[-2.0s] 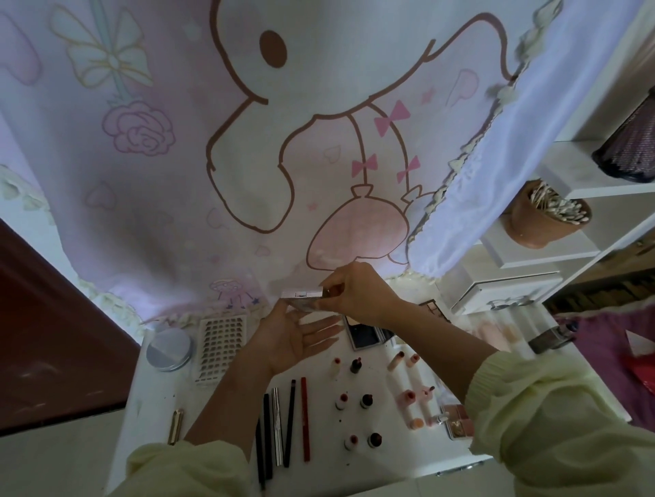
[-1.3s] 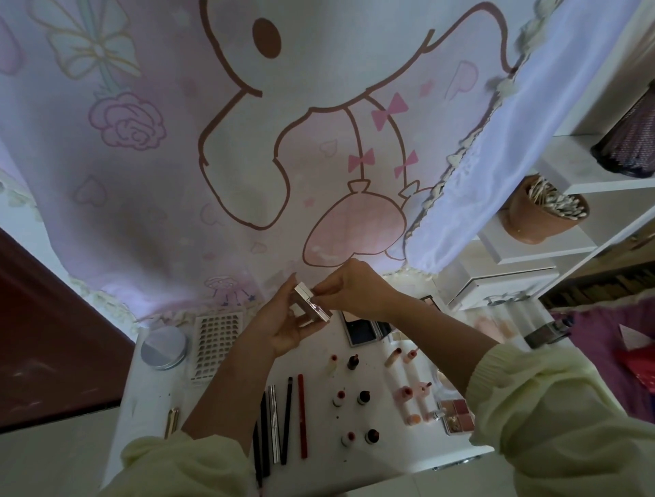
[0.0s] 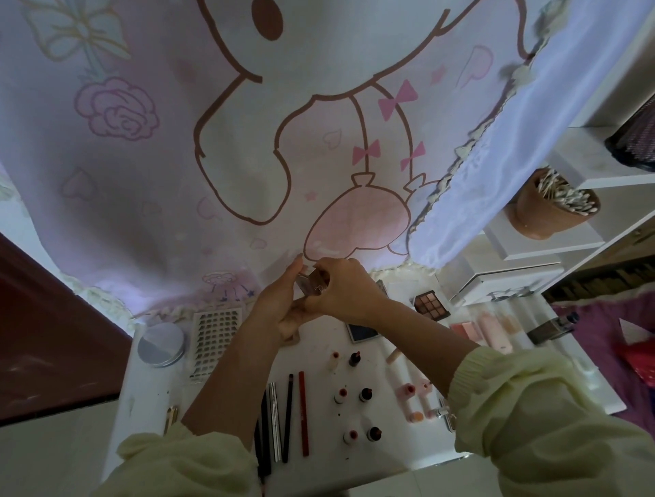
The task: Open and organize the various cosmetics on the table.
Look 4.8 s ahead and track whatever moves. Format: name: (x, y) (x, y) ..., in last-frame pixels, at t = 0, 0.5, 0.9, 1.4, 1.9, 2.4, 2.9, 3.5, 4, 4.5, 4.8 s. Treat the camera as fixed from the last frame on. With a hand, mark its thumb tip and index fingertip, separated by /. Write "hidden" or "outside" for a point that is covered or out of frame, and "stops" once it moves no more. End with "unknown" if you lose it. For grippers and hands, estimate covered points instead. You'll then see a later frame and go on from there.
silver powder compact: (310, 283) (313, 283) (314, 282) (316, 288) (318, 291) (322, 284) (324, 304) (328, 326) stops
left hand: (305, 259)/(318, 273) (308, 257)/(321, 268) (308, 261)/(319, 274) (306, 256)/(320, 280) (309, 264)/(326, 285) (316, 266)/(339, 284) (299, 284)/(311, 300) (308, 311)/(300, 317) (298, 308)/(304, 314) (288, 400)/(298, 402) (285, 430)/(292, 439)
right hand: (300, 297)/(313, 286) (306, 298)/(318, 292) (306, 299)/(317, 294) (316, 284)/(306, 279) (327, 286)/(315, 281) (346, 263)/(360, 270) (346, 280)/(362, 286) (348, 311)/(360, 312) (345, 293)/(343, 286) (309, 367)/(309, 375) (305, 404)/(310, 408)

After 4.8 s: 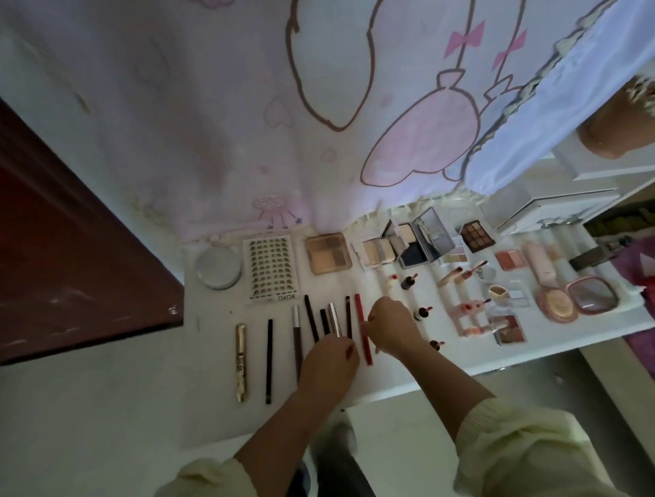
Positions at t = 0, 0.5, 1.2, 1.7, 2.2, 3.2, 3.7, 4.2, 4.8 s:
red eyeliner pen: (363, 329) (360, 319) (353, 313) (361, 306) (376, 308) (376, 315) (371, 311) stops
red pen cap: hidden hidden hidden hidden (337, 264) (357, 317) (362, 314) (368, 316) (369, 322)
left hand: (355, 342)/(359, 350) (348, 334)/(356, 357) (334, 300)/(338, 304) (350, 280)/(362, 279) (351, 266)/(358, 267) (365, 321)/(349, 311) (370, 316)/(359, 309) (373, 313)/(367, 317) (346, 301)/(345, 306)
right hand: (366, 322)/(371, 325) (359, 318)/(368, 326) (376, 316)/(371, 319) (377, 326)/(368, 347) (387, 323)/(379, 337) (388, 341)/(390, 336) (385, 329)/(385, 328) (390, 327)/(389, 327) (377, 319)/(377, 328)

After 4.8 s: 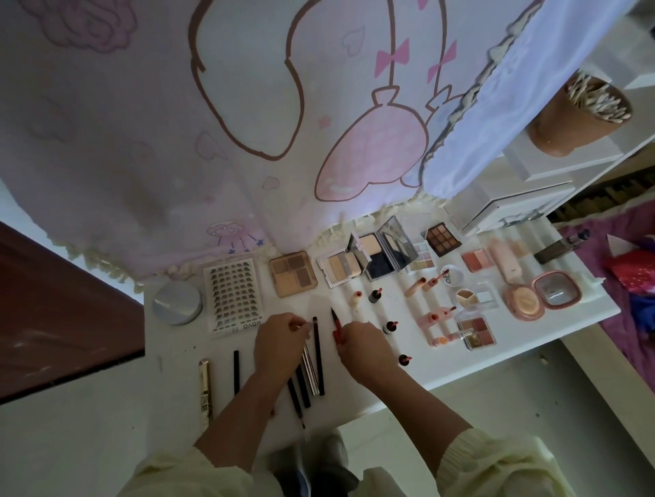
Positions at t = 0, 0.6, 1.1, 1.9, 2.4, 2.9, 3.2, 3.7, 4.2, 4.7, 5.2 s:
slim black eyeliner pencil: (318, 356) (320, 348) (313, 354) (331, 352) (334, 345) (290, 333) (303, 329) (307, 331) (327, 317) (327, 332) (327, 331)
black pencil cap: hidden hidden hidden hidden hidden hidden hidden (276, 285) (306, 329) (314, 336) (324, 336)
left hand: (309, 322)/(309, 327) (306, 309)/(301, 334) (314, 308)/(318, 308) (327, 341)/(338, 348) (330, 332)/(344, 355) (291, 309)/(308, 310) (297, 300)/(310, 298) (288, 294)/(298, 293) (314, 336)/(316, 344) (317, 346)/(319, 353) (323, 344)/(328, 350)
right hand: (342, 337)/(344, 345) (320, 352)/(327, 358) (314, 352)/(318, 356) (342, 307)/(327, 321) (344, 310)/(329, 322) (352, 306)/(346, 319) (314, 355)/(318, 371) (328, 373)/(329, 380) (336, 348)/(346, 360) (336, 356)/(340, 364) (342, 357)/(341, 359)

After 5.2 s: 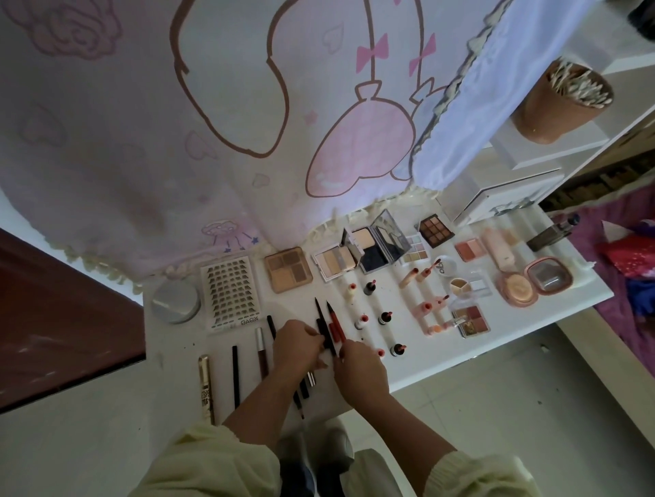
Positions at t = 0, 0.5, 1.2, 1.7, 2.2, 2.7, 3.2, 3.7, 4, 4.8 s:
silver mascara tube: (311, 378) (311, 378) (300, 346) (301, 344) (299, 339) (330, 356) (334, 368) (346, 377) (345, 375) (338, 370)
left hand: (321, 338)/(325, 344) (321, 342)/(328, 344) (293, 339)/(301, 349) (302, 330)/(305, 339) (295, 316)/(301, 315) (321, 334)/(330, 345) (327, 341)/(329, 372) (333, 346)/(339, 382) (334, 343)/(342, 378) (330, 336)/(337, 367)
right hand: (340, 350)/(339, 353) (340, 349)/(334, 340) (308, 360)/(314, 358) (309, 364)/(315, 360) (319, 347)/(325, 362) (347, 306)/(349, 343) (343, 333)/(340, 345) (347, 342)/(354, 357) (346, 340)/(353, 351) (354, 345)/(351, 340)

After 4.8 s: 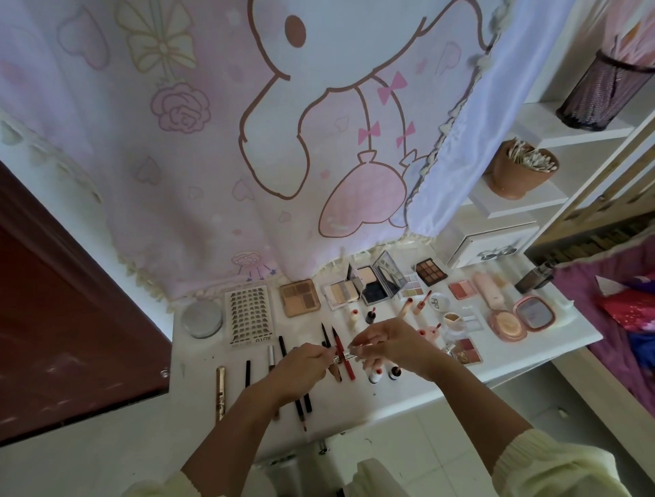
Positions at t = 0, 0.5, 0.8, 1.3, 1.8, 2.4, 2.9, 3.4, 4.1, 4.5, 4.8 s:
silver mascara tube: (338, 358) (329, 354) (326, 349) (325, 341) (321, 336) (291, 313) (289, 308) (293, 319) stops
mascara wand with silver handle: hidden (359, 347) (359, 342) (358, 337) (357, 333) (357, 307) (324, 305) (310, 316) stops
left hand: (333, 343)/(338, 372) (336, 349)/(333, 364) (336, 347)/(333, 358) (332, 339)/(331, 340) (327, 334)/(320, 340) (300, 315)/(299, 318) (298, 310)/(297, 312) (300, 319)/(299, 311) (302, 322)/(301, 312) (300, 324)/(299, 313) (298, 326)/(297, 311)
right hand: (353, 349)/(350, 347) (367, 342)/(364, 338) (364, 338)/(359, 332) (365, 334)/(357, 326) (369, 330)/(362, 321) (368, 321)/(368, 317) (316, 321)/(321, 318) (306, 322)/(309, 317) stops

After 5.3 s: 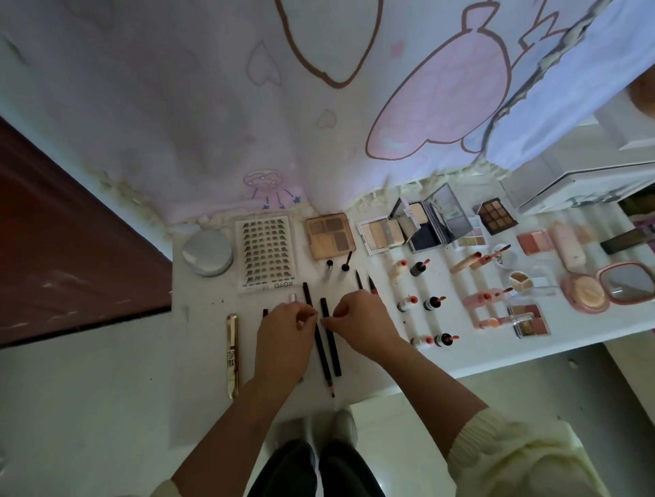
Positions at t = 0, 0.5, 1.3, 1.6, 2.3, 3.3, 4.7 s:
thick black makeup pen: (331, 337) (339, 324) (347, 332) (349, 332) (364, 313) (352, 324) (354, 317)
black pen cap: hidden hidden hidden hidden (304, 361) (335, 317) (347, 326)
left hand: (313, 311)/(315, 303) (325, 323)/(339, 335) (334, 338)/(353, 359) (338, 336)/(353, 355) (308, 329)/(323, 326) (345, 314)/(331, 303) (313, 332)/(314, 329)
right hand: (324, 316)/(345, 327) (340, 311)/(344, 320) (353, 311)/(350, 324) (357, 313)/(351, 324) (388, 346)/(377, 339) (360, 346)/(365, 351) (321, 366)/(334, 367)

